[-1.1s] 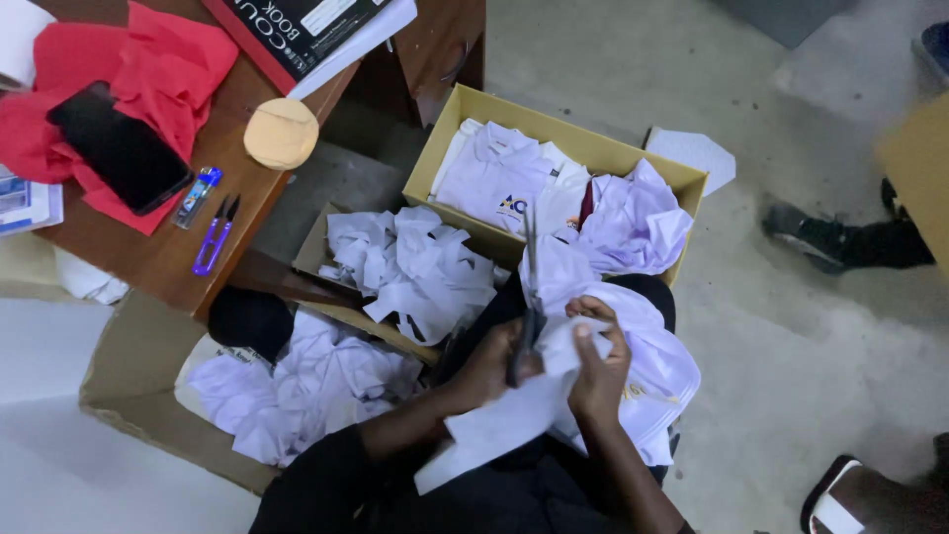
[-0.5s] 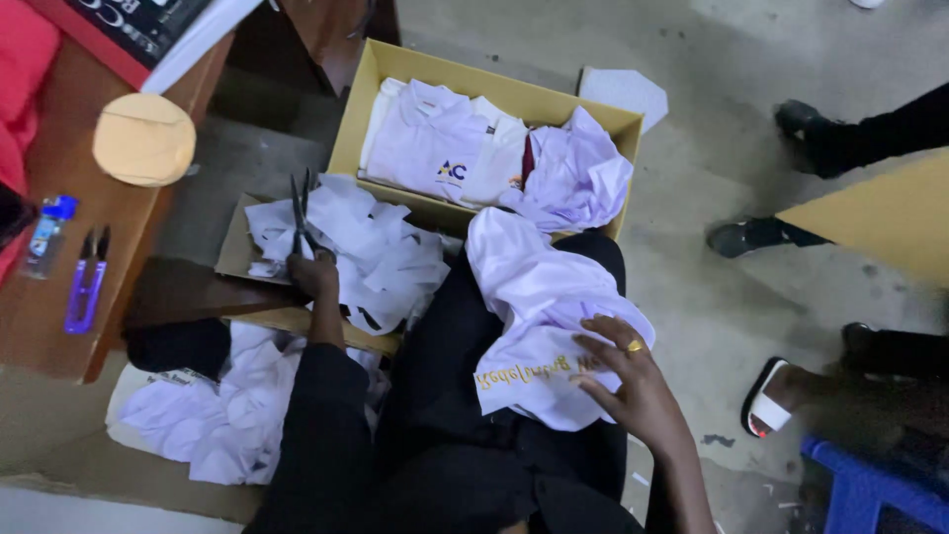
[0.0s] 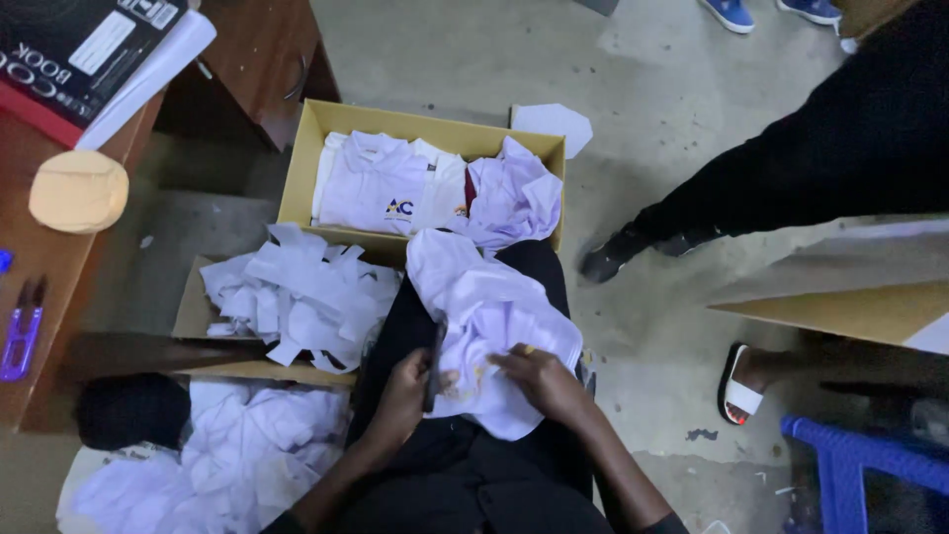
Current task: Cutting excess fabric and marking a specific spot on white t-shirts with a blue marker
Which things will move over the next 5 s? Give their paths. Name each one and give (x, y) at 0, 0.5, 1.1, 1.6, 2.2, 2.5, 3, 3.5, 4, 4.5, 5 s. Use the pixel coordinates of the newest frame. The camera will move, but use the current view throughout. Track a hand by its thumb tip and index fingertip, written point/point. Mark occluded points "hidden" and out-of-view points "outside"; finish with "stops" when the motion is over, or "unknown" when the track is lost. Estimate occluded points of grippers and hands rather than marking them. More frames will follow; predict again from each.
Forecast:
black-handled scissors: (436, 356) (454, 286) (421, 288) (434, 253) (449, 307) (441, 259) (503, 193) (426, 437) (415, 432) (427, 417) (418, 406)
white t-shirt with gold lettering: (497, 334) (539, 361) (514, 353) (504, 348) (510, 348) (511, 351) (483, 317) (460, 294) (456, 289) stops
left hand: (455, 380)/(438, 376) (482, 344)/(468, 331) (458, 342)/(445, 331) (459, 290)/(446, 280) (476, 342)/(460, 317) (481, 325)/(468, 306) (504, 243)/(472, 221) (417, 495)/(401, 504) (400, 493)/(374, 496) (426, 476)/(408, 489) (420, 475)/(417, 484)
right hand: (511, 374)/(490, 358) (618, 362)/(636, 380) (713, 349)/(753, 331) (553, 357)/(544, 343) (559, 375)/(557, 367) (552, 381)/(540, 382) (511, 324)/(503, 336) (480, 292)/(477, 309) (472, 283)/(471, 301) (473, 282)/(467, 295) (434, 322)/(446, 313)

